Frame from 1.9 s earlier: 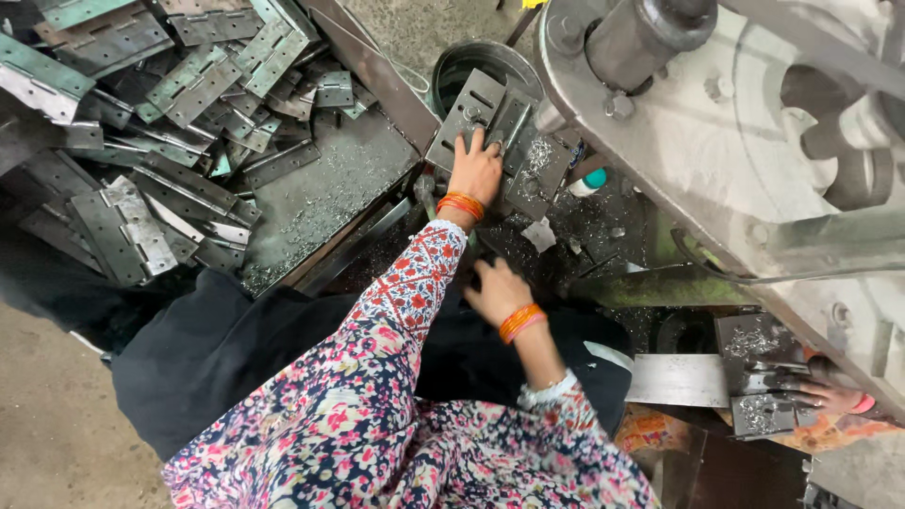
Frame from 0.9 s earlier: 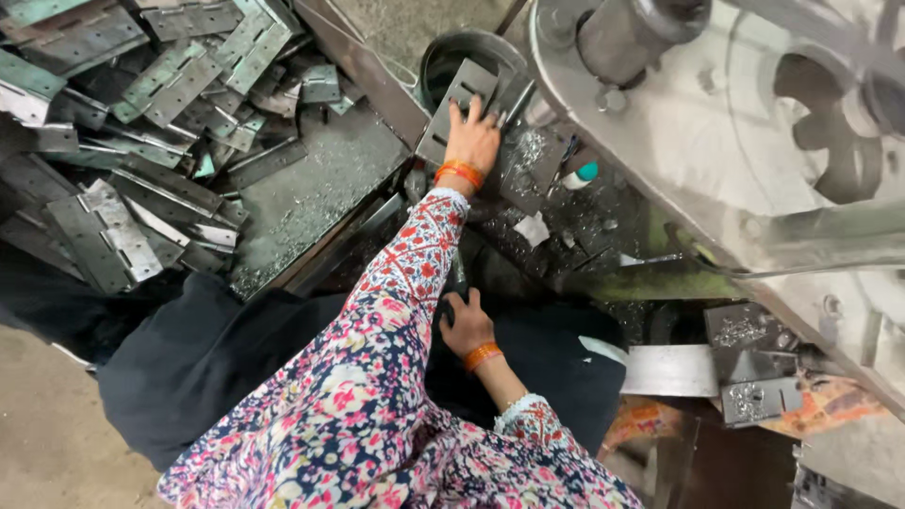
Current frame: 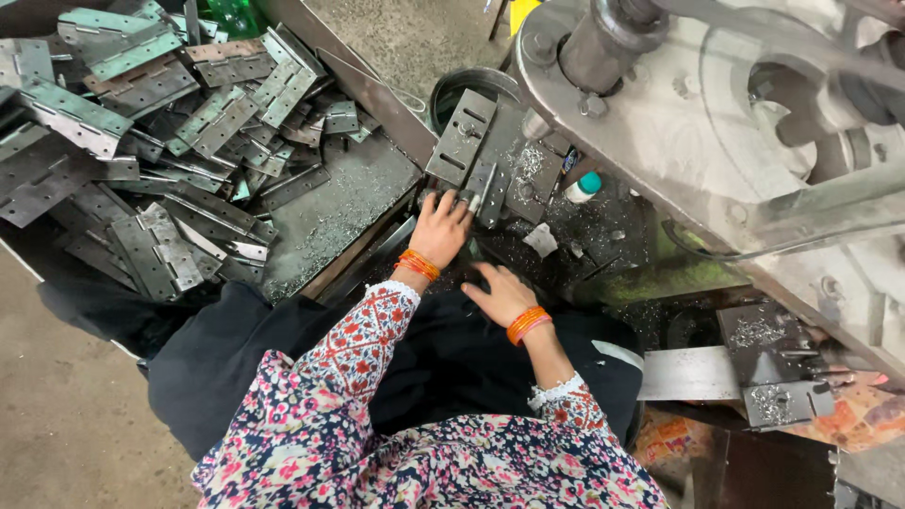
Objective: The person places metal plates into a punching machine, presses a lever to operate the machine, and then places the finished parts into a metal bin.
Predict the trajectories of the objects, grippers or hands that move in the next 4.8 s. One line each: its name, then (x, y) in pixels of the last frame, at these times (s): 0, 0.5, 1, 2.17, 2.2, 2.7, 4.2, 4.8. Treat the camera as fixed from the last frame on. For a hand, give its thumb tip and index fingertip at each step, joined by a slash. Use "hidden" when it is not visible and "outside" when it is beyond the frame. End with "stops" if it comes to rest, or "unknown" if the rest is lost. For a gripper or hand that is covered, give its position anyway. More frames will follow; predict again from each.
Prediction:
bent metal lever with black knob: (471, 254) (478, 251) (478, 251) (473, 235) (473, 236) (472, 241) (461, 237) (447, 228)
steel hinge: (488, 191) (516, 206) (498, 169) (497, 153) (498, 151) (502, 138) (505, 119) (505, 119)
left hand: (465, 226)/(469, 207) (476, 198)/(475, 180) (471, 217)/(469, 178) (480, 181)/(480, 171) (481, 178)/(481, 170) (485, 179)/(487, 157) (438, 164)/(440, 130) (147, 200)/(101, 199)
right hand: (467, 287)/(477, 265) (547, 214)/(559, 202) (484, 219)/(484, 188) (471, 276)/(483, 250) (471, 277)/(483, 252) (471, 290)/(480, 267) (466, 283)/(472, 264) (468, 268)/(474, 252)

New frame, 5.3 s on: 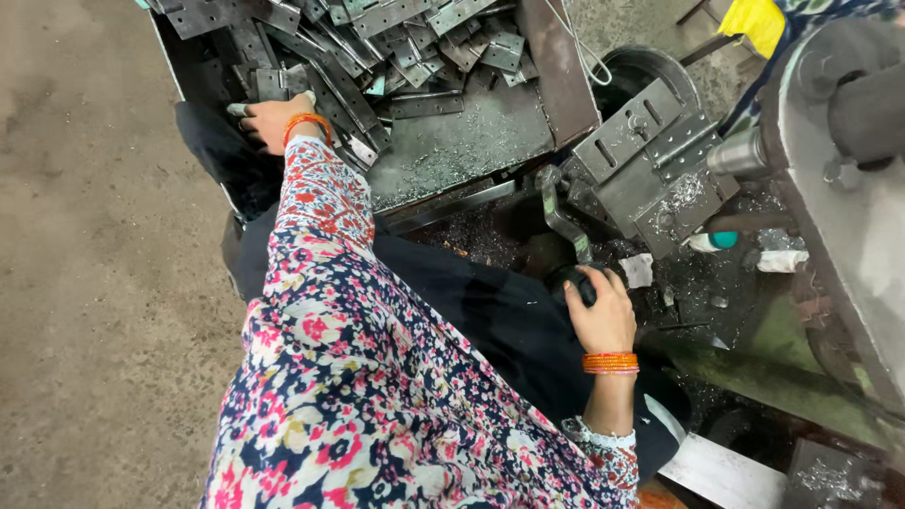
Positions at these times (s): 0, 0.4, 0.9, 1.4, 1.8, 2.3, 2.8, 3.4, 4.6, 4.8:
bent metal lever with black knob: (568, 229) (566, 227) (568, 232) (571, 234) (569, 231) (570, 231) (572, 226) (581, 243) (558, 269) (562, 264)
steel hinge: (286, 85) (301, 85) (427, 124) (490, 145) (498, 149) (489, 143) (579, 131) (635, 177) (651, 161) (649, 163)
brownish steel hinge: hidden hidden hidden (422, 83) (420, 104) stops
left hand: (308, 95)/(243, 111) (340, 101)/(272, 107) (416, 108)/(390, 93) (443, 130)/(435, 100) (473, 162)/(479, 140) (468, 159)/(474, 132) (542, 132)/(589, 102) (584, 215)/(604, 196) (608, 195)/(609, 187) (610, 193)/(612, 183)
right hand: (567, 282)/(581, 264) (567, 281)/(579, 265) (572, 285)/(582, 273) (570, 284)/(579, 272) (567, 283)/(577, 269) (565, 285)/(577, 271) (558, 276)/(570, 262) (550, 282)/(578, 253) (527, 312)/(536, 297) (531, 315)/(544, 297)

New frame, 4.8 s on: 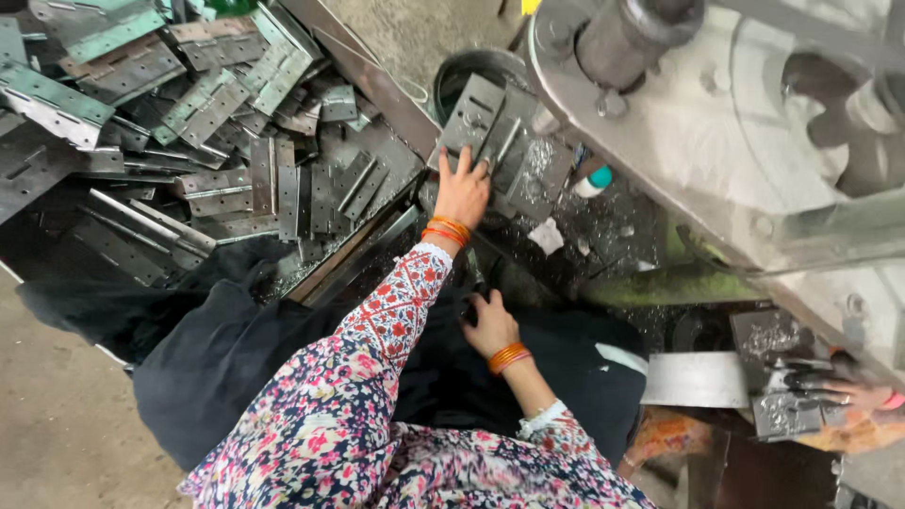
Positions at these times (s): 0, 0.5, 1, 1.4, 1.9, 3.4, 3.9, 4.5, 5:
bent metal lever with black knob: (471, 263) (467, 276) (470, 268) (472, 263) (469, 254) (473, 239) (467, 259) (466, 267) (463, 276)
steel hinge: (503, 148) (509, 142) (516, 122) (517, 126) (485, 190) (495, 165) (496, 161) (499, 148) (504, 142)
left hand: (485, 185)/(484, 175) (491, 178)/(491, 169) (499, 156)/(496, 152) (499, 159)/(497, 153) (463, 226)/(464, 213) (469, 204)/(475, 190) (475, 198)/(475, 185) (476, 187)/(479, 169) (485, 180)/(486, 168)
right hand: (461, 321)/(468, 298) (453, 330)/(457, 309) (456, 326)/(463, 309) (461, 317)/(467, 299) (460, 296)/(469, 276) (475, 273)/(486, 243) (458, 318)/(465, 295) (456, 324)/(460, 301) (450, 331)/(453, 311)

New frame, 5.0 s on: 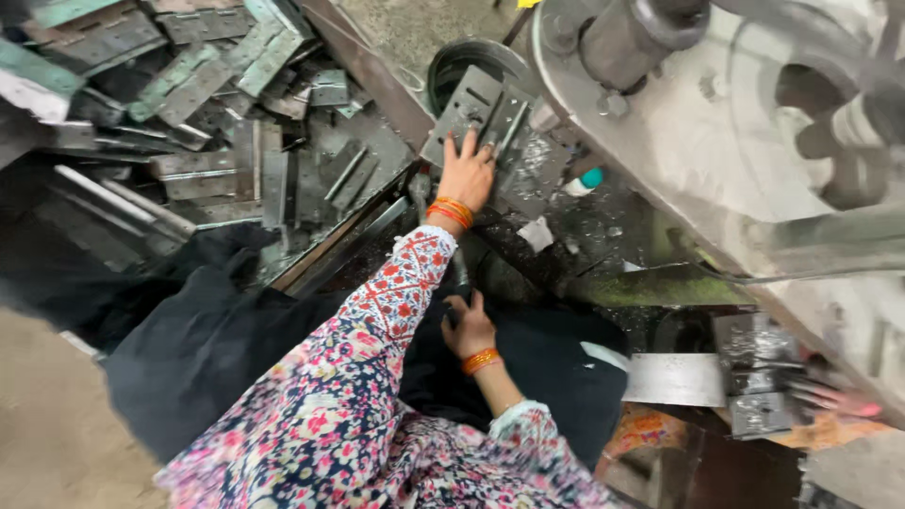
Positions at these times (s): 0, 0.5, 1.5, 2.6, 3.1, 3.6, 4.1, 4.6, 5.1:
bent metal lever with black knob: (461, 263) (468, 253) (442, 219) (480, 227) (472, 229) (473, 242) (466, 245) (467, 247) (468, 235)
steel hinge: (351, 177) (351, 177) (356, 160) (497, 161) (495, 154) (501, 144) (499, 128) (511, 129) (511, 123)
left hand: (489, 168)/(490, 156) (494, 159)/(491, 149) (346, 183)/(343, 156) (472, 184)/(476, 166) (473, 188)/(475, 178) (476, 185)/(482, 162) (482, 165)/(480, 151) (484, 176)/(487, 154) (489, 164)/(489, 150)
right hand: (446, 317)/(450, 298) (454, 307)/(461, 286) (465, 274)/(470, 255) (462, 271)/(472, 253) (460, 282)/(472, 261) (459, 295)/(471, 269) (453, 302)/(460, 277) (450, 299)/(454, 283) (463, 285)/(474, 263)

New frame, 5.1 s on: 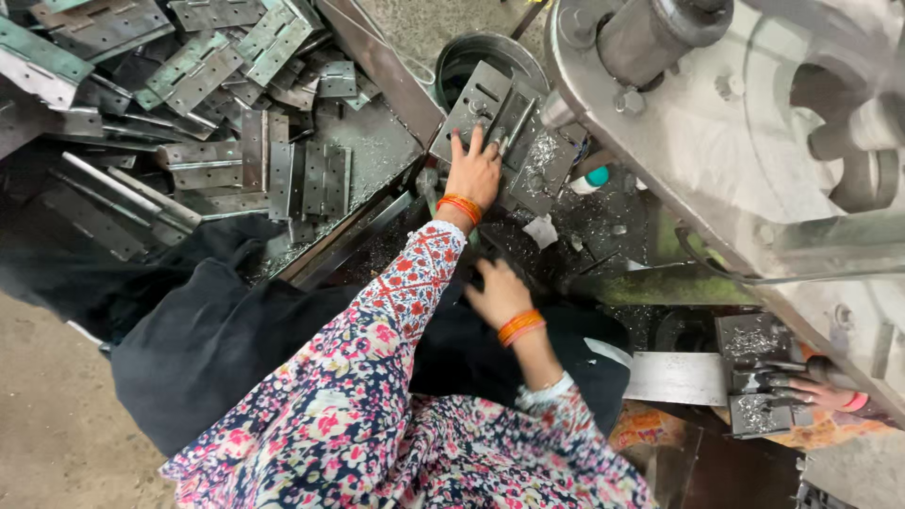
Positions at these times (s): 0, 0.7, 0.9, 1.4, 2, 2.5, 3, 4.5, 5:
bent metal lever with black knob: (474, 242) (473, 252) (475, 253) (467, 260) (472, 252) (479, 251) (479, 251) (474, 247) (474, 245)
steel hinge: (519, 127) (521, 124) (522, 117) (522, 117) (495, 174) (491, 200) (490, 192) (510, 144) (509, 135)
left hand: (494, 167)/(494, 152) (497, 165)/(501, 145) (500, 152)/(506, 129) (498, 152)/(505, 127) (464, 212)/(467, 196) (457, 196)/(453, 184) (453, 175)/(448, 144) (484, 176)/(488, 158) (486, 171)/(488, 158)
right hand: (467, 290)/(478, 267) (468, 298)/(478, 277) (468, 301)/(475, 278) (452, 314)/(457, 295) (458, 293)/(466, 273) (500, 245)/(520, 217) (526, 222)/(533, 213) (462, 305)/(470, 277) (463, 296)/(473, 273)

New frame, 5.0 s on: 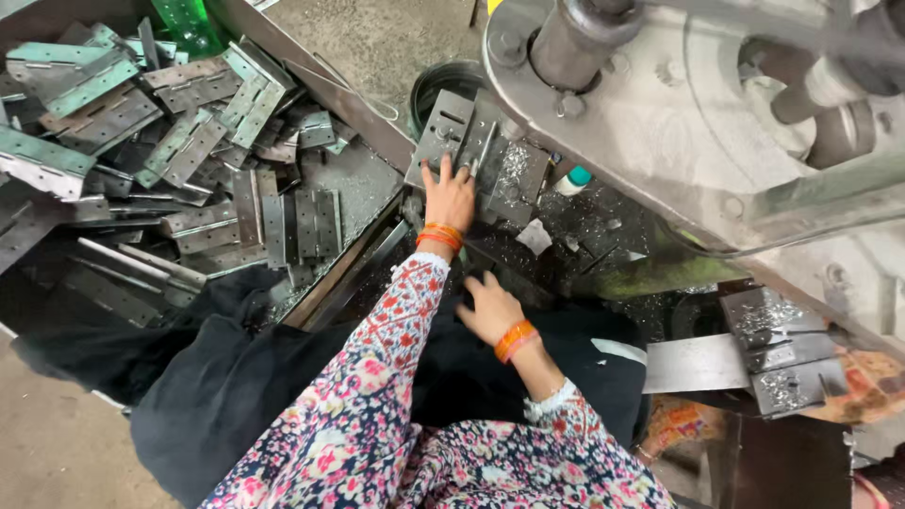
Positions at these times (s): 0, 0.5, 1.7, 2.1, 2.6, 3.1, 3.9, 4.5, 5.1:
bent metal lever with black knob: (464, 260) (457, 284) (430, 258) (430, 254) (441, 245) (467, 260) (452, 276) (452, 283) (450, 295)
steel hinge: (482, 153) (484, 144) (486, 128) (486, 128) (486, 128) (486, 128) (486, 128) hidden hidden
steel hinge: (320, 225) (320, 225) (320, 225) (310, 219) (369, 175) (475, 186) (471, 171) (472, 160) (483, 155)
left hand: (467, 189)/(468, 177) (472, 184)/(471, 168) (309, 242)/(283, 216) (287, 238)/(258, 215) (347, 195)/(317, 172) (466, 227)/(454, 205) (450, 216)/(453, 197) (454, 200)/(453, 185) (464, 190)/(465, 178)
right hand: (462, 312)/(470, 288) (451, 339)/(452, 319) (454, 307)/(457, 285) (451, 306)/(455, 286) (452, 304)/(457, 282) (455, 307)/(461, 281) (448, 337)/(451, 317) (442, 337)/(444, 318) (441, 344)/(443, 327)

